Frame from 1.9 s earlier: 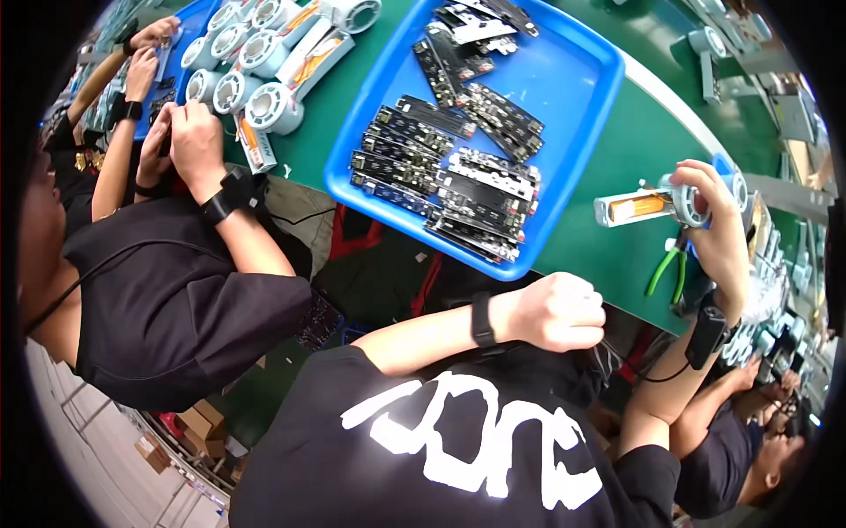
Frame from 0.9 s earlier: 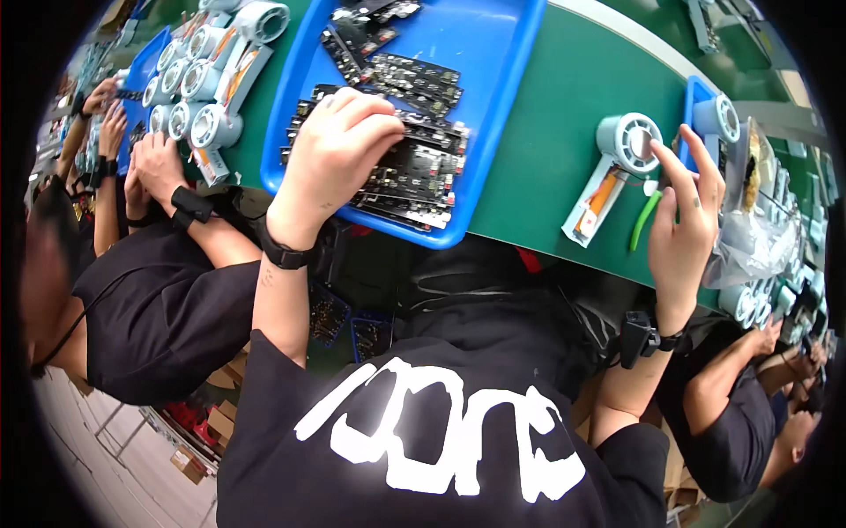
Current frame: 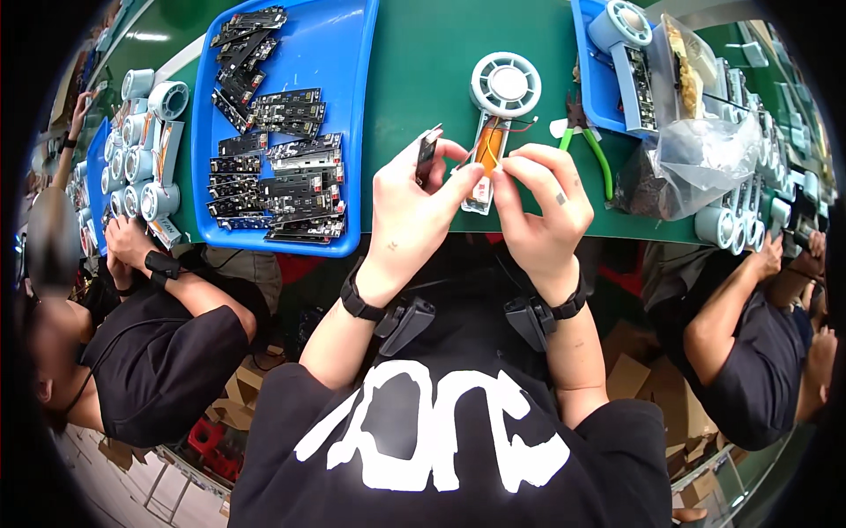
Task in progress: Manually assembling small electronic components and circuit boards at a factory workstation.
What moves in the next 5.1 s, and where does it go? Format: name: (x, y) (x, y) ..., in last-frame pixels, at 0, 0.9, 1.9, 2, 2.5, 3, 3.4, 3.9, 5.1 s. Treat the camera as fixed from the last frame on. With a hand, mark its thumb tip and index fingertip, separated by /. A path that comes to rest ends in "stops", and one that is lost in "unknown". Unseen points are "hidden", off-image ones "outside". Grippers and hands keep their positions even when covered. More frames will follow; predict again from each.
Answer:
narrow black circuit board: (427, 156) (444, 139) (451, 139) (449, 139) (437, 141) (426, 142) (417, 144) (440, 138) (557, 144)
left hand: (467, 170)/(458, 157) (443, 139)/(451, 100) (454, 156)/(452, 116) (475, 153)/(476, 113) (476, 158)/(484, 125) (482, 166)/(492, 128) (428, 155)/(423, 117) (453, 144)/(440, 101) (468, 173)/(470, 147)
right hand: (499, 170)/(505, 162) (475, 129)/(476, 117) (470, 139)/(468, 126) (496, 136)/(493, 125) (505, 136)/(506, 126) (512, 136)/(514, 127) (524, 129)/(537, 104) (524, 154)/(526, 146) (537, 146)/(552, 98)

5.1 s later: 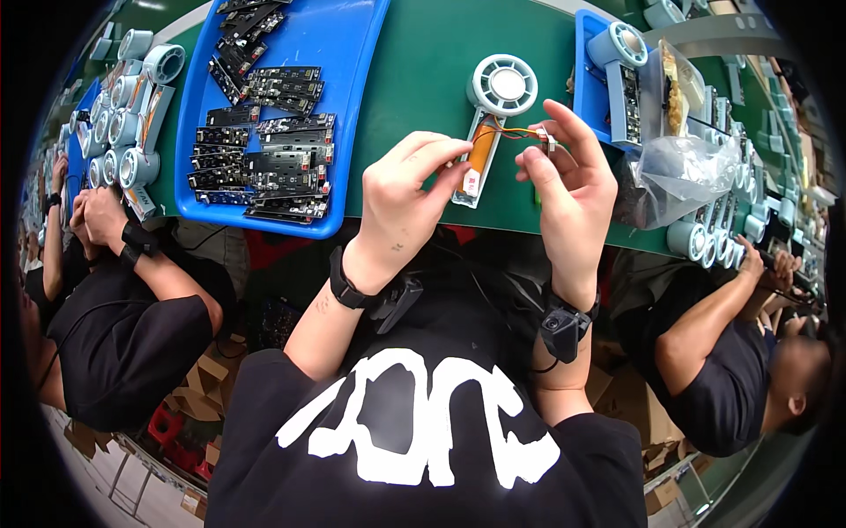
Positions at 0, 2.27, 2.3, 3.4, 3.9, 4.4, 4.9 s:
narrow black circuit board: (546, 145) (534, 151) (538, 152) (529, 161) (528, 162) (521, 157) (523, 165)
left hand: (455, 166)/(460, 140) (514, 149)/(532, 129) (512, 148)/(525, 129) (506, 153)/(502, 144) (501, 156)/(490, 151) (505, 151)/(502, 138) (498, 153)/(498, 136)
right hand: (527, 146)/(546, 103) (533, 155)/(529, 121) (534, 150)/(529, 117) (525, 170)/(531, 144) (523, 168)/(525, 143) (519, 165)/(521, 142) (516, 159)/(508, 141)

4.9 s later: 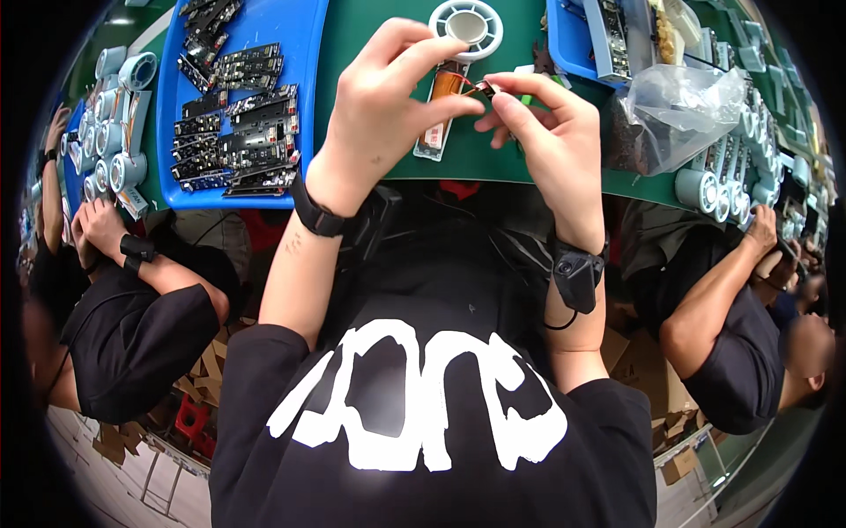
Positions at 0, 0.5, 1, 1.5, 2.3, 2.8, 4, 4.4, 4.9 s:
light blue handheld fan with open handle: (451, 74) (451, 74) (451, 74) (472, 90) (477, 75) (496, 74) outside outside outside
narrow black circuit board: (501, 108) (516, 111) (500, 108) (489, 105) (472, 95) (491, 93) hidden hidden hidden
light blue handheld fan with open handle: (132, 147) (132, 147) (132, 147) (132, 147) (132, 147) (132, 147) (128, 97) (146, 119) (160, 95)
left hand: (470, 98)/(467, 79) (460, 98)/(455, 88) (455, 98)/(468, 85) (454, 120)/(470, 88) (448, 134)/(462, 75) (456, 146)/(469, 103) (154, 74)/(143, 77) (149, 92)/(145, 99) (234, 78)/(232, 80)
right hand: (492, 102)/(481, 84) (504, 87)/(491, 79) (496, 106)/(494, 95) (489, 108)/(496, 92) (483, 87)/(497, 71) (489, 101)/(504, 76) outside unknown

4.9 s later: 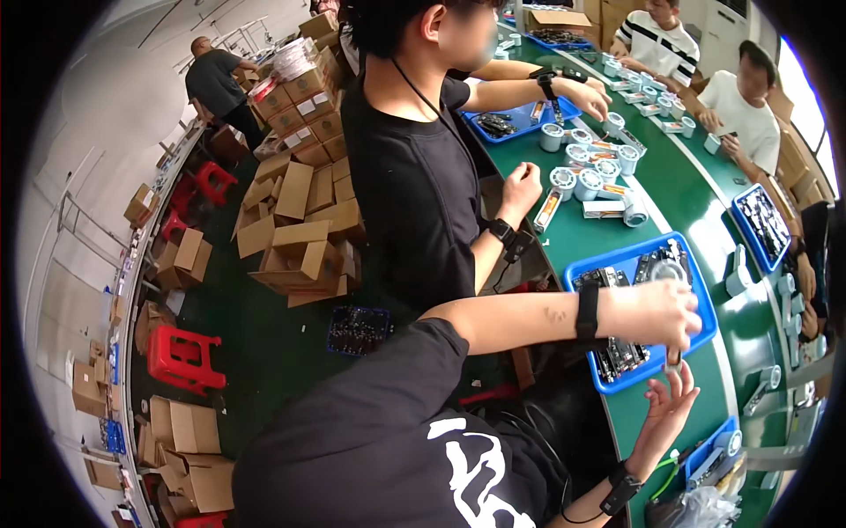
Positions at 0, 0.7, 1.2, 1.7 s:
light blue handheld fan with open handle: (670, 301) (679, 412) (680, 417) (670, 397)
left hand: (670, 341)/(668, 338) (660, 433)/(672, 429) (657, 426)/(667, 418) (658, 395)/(664, 391)
right hand: (681, 387)/(684, 368) (677, 420)/(687, 415) (672, 423)/(686, 424) (666, 413)/(679, 415)

